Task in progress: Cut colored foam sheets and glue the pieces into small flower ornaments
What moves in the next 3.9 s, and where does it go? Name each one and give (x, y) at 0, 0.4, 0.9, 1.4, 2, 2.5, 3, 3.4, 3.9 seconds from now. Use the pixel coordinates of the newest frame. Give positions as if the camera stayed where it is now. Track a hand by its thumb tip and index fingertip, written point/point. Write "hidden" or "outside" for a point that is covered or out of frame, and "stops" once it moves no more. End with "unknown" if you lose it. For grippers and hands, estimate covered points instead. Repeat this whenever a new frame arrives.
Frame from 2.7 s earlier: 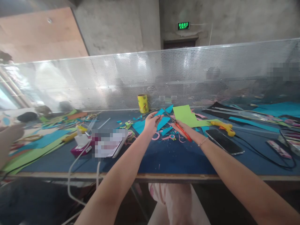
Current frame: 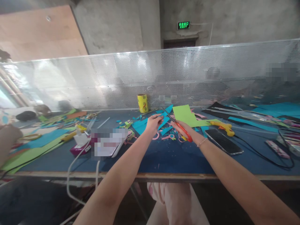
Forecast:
red and yellow scissors: (180, 128) (180, 128) (183, 124) (181, 134) stops
small blue foam strip: (164, 116) (165, 116) (164, 116) (167, 119) (169, 120) (170, 121) stops
left hand: (164, 117)/(162, 116) (165, 118)/(163, 116) (163, 117)/(161, 115) (166, 120)/(166, 118) (169, 123)/(168, 120) (168, 122)/(169, 119) (175, 125)/(174, 119) (174, 124)/(172, 119) (172, 118)/(172, 123)
right hand: (171, 123)/(173, 127) (171, 123)/(174, 128) (175, 120)/(179, 123) (177, 126)/(177, 123) (172, 121)/(169, 119) (172, 121)/(171, 118) (174, 119)/(173, 118) stops

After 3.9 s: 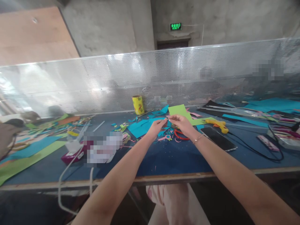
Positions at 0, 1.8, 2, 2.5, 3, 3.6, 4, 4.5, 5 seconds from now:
red and yellow scissors: (179, 134) (173, 127) (172, 127) stops
small blue foam strip: (167, 119) (154, 112) (154, 112) (154, 112) (154, 112) (155, 113) (155, 113) (156, 114) (157, 115)
left hand: (168, 119)/(168, 123) (157, 115)/(153, 116) (159, 117)/(153, 116) (159, 117)/(154, 117) (156, 115)/(154, 116) (159, 117)/(155, 118) (156, 114)/(154, 117) (158, 114)/(157, 118) (159, 115)/(157, 118)
right hand: (170, 121)/(169, 119) (165, 126)/(171, 128) (164, 126)/(171, 129) (164, 126)/(172, 129) (164, 127)/(169, 131) stops

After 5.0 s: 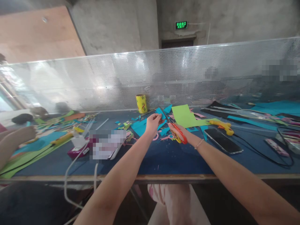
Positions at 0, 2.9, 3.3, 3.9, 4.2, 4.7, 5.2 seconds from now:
red and yellow scissors: (175, 129) (188, 133) stops
yellow glue gun: (222, 126) hidden hidden (198, 109) (187, 113) (183, 116) (183, 116)
small blue foam strip: (160, 114) (165, 117) (165, 120) (166, 119) (166, 120) (167, 122) (168, 122)
left hand: (163, 114)/(161, 118) (167, 122)/(164, 121) (163, 122)/(164, 120) (166, 122)/(164, 118) (167, 124)/(165, 121) (168, 125)/(168, 126) (169, 126)/(168, 126)

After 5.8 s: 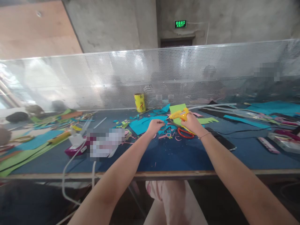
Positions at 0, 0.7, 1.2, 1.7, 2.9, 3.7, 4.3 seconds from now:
yellow glue gun: (180, 114) (180, 115) (180, 115) hidden (214, 123) stops
left hand: (166, 124)/(165, 125) (166, 124)/(165, 124) (165, 123)/(164, 123) (163, 120)/(162, 119) (168, 122)/(166, 121) stops

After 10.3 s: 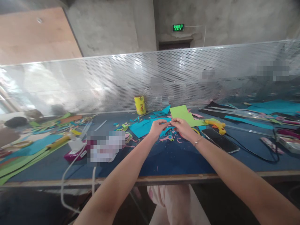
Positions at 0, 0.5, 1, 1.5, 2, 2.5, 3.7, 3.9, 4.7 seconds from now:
small blue foam strip: (170, 122) (175, 124) (176, 123) (177, 121) (176, 121) (174, 121) (175, 122) (175, 123) (176, 120)
pink and blue foam flower with green leaves: (171, 137) (170, 137) (171, 130) (169, 123) (173, 127) (173, 127) (176, 132) (176, 134) (174, 130)
left hand: (171, 123)/(169, 124) (171, 140)/(167, 139) (171, 133)/(167, 133) (170, 124)/(168, 126) (173, 128)/(172, 131) (173, 128)/(171, 131) (175, 133)/(173, 135) (175, 134)/(173, 135) (174, 131)/(170, 130)
right hand: (170, 122)/(171, 123) (176, 126)/(178, 124) (177, 123)/(179, 121) (178, 121)/(177, 118) (177, 122)/(175, 119) (175, 124)/(173, 121) (176, 122)/(173, 120) (176, 123)/(174, 121) (179, 121)/(177, 117)

